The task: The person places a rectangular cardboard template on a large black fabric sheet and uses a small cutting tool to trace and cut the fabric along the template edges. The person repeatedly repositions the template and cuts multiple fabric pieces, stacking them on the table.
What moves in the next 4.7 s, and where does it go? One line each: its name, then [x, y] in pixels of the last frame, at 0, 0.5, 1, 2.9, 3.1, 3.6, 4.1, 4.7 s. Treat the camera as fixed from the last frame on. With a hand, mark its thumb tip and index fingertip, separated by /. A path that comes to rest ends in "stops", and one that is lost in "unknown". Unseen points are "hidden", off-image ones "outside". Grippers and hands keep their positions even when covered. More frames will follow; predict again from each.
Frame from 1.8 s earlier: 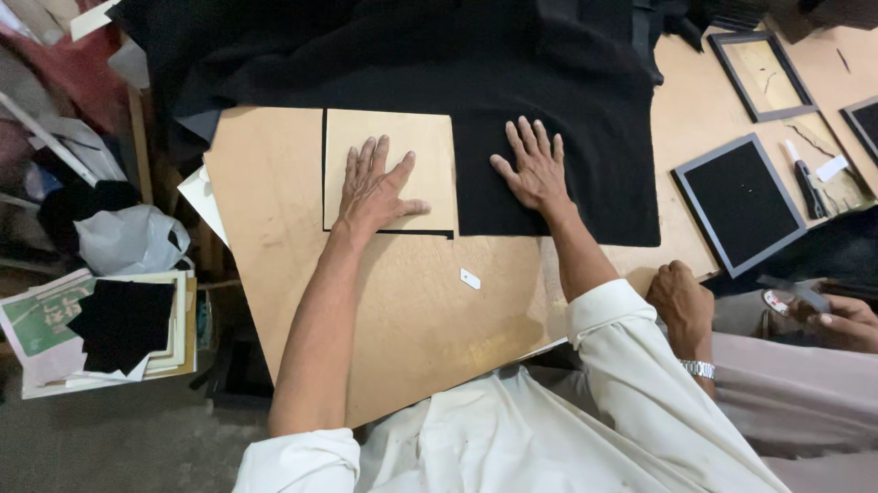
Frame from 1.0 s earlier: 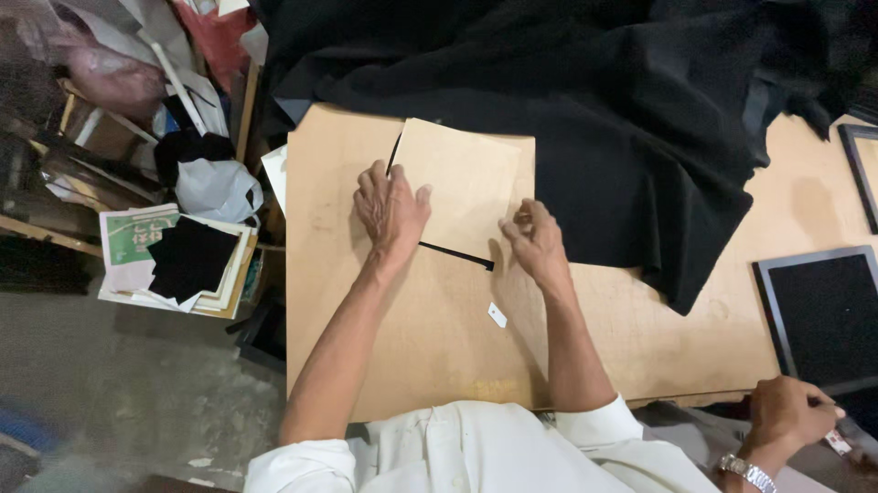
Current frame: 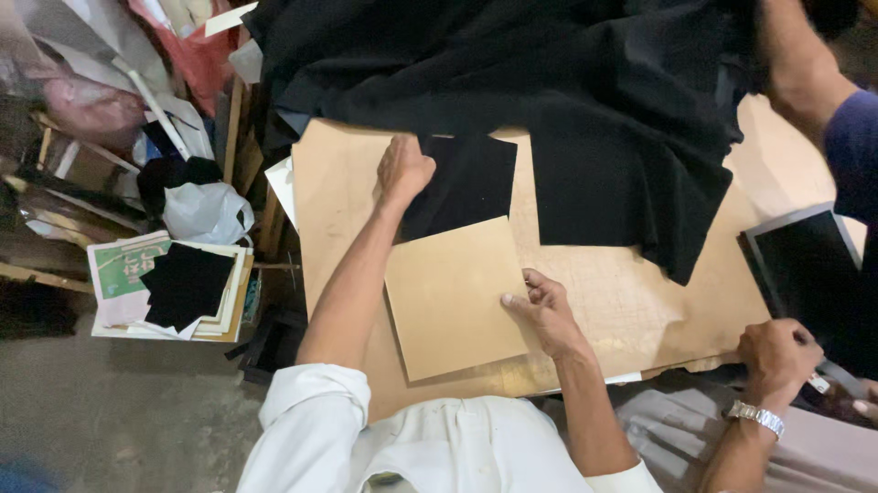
tan cardboard template: [456, 299] [450, 319] [449, 323] hidden hidden [416, 328] stops
small black fabric piece: [460, 182] [451, 193] [451, 194] [497, 163] [450, 177] [446, 202] stops
small metal cutting blade: hidden hidden hidden hidden [495, 212] [439, 118] hidden hidden
left hand: [424, 157]/[415, 147] [424, 143]/[425, 105] [430, 133]/[433, 92] [518, 95]/[522, 68] [462, 105]/[465, 74] [425, 132]/[425, 92] stops
right hand: [502, 298]/[500, 279] [493, 315]/[489, 293] [491, 319]/[487, 299] unknown

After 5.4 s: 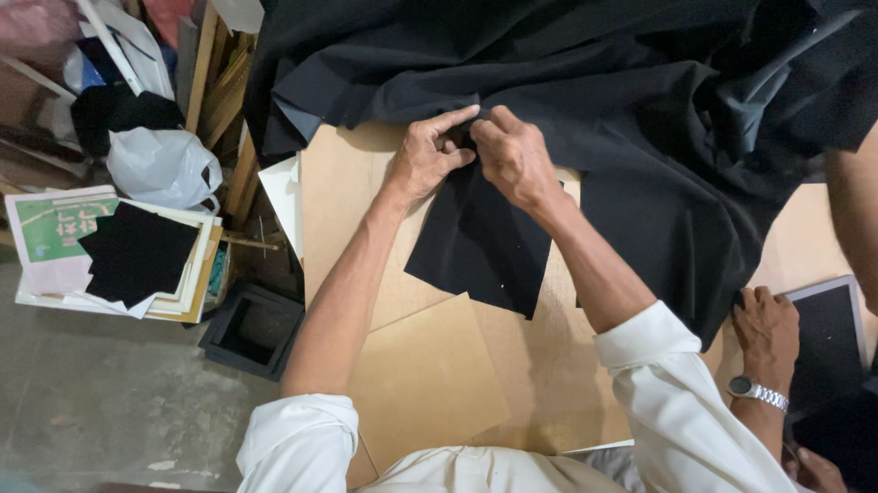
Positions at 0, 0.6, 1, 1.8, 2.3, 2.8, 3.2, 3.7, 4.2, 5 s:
small black fabric piece: [483, 241] [484, 236] [474, 233] [484, 271] [450, 260] [458, 267] [454, 269] [450, 268] stops
small metal cutting blade: hidden [553, 230] [561, 339] [576, 339] stops
left hand: [472, 161]/[478, 106] [470, 164]/[473, 110] [465, 185]/[445, 115] [537, 284]/[548, 256] [460, 254]/[453, 231] [470, 261]/[462, 243] [467, 263]/[461, 246] [462, 265]/[455, 248] stops
right hand: [483, 139]/[476, 133] [571, 236]/[574, 240] [576, 337]/[572, 337] [592, 337]/[600, 328] [616, 332]/[615, 318] outside outside outside outside outside

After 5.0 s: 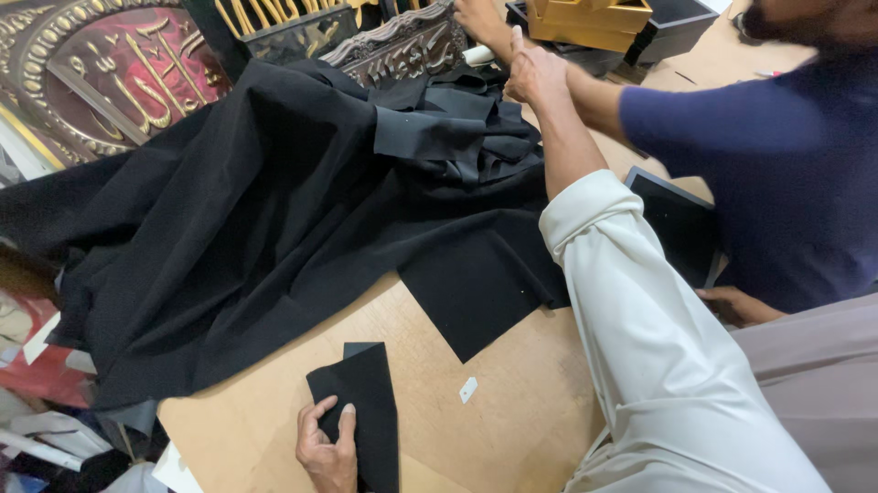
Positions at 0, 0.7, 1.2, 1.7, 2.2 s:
right hand: [506, 88]/[516, 11] [412, 350]/[402, 312] [436, 401]/[427, 366] [431, 413]/[421, 381] [444, 403]/[435, 373]

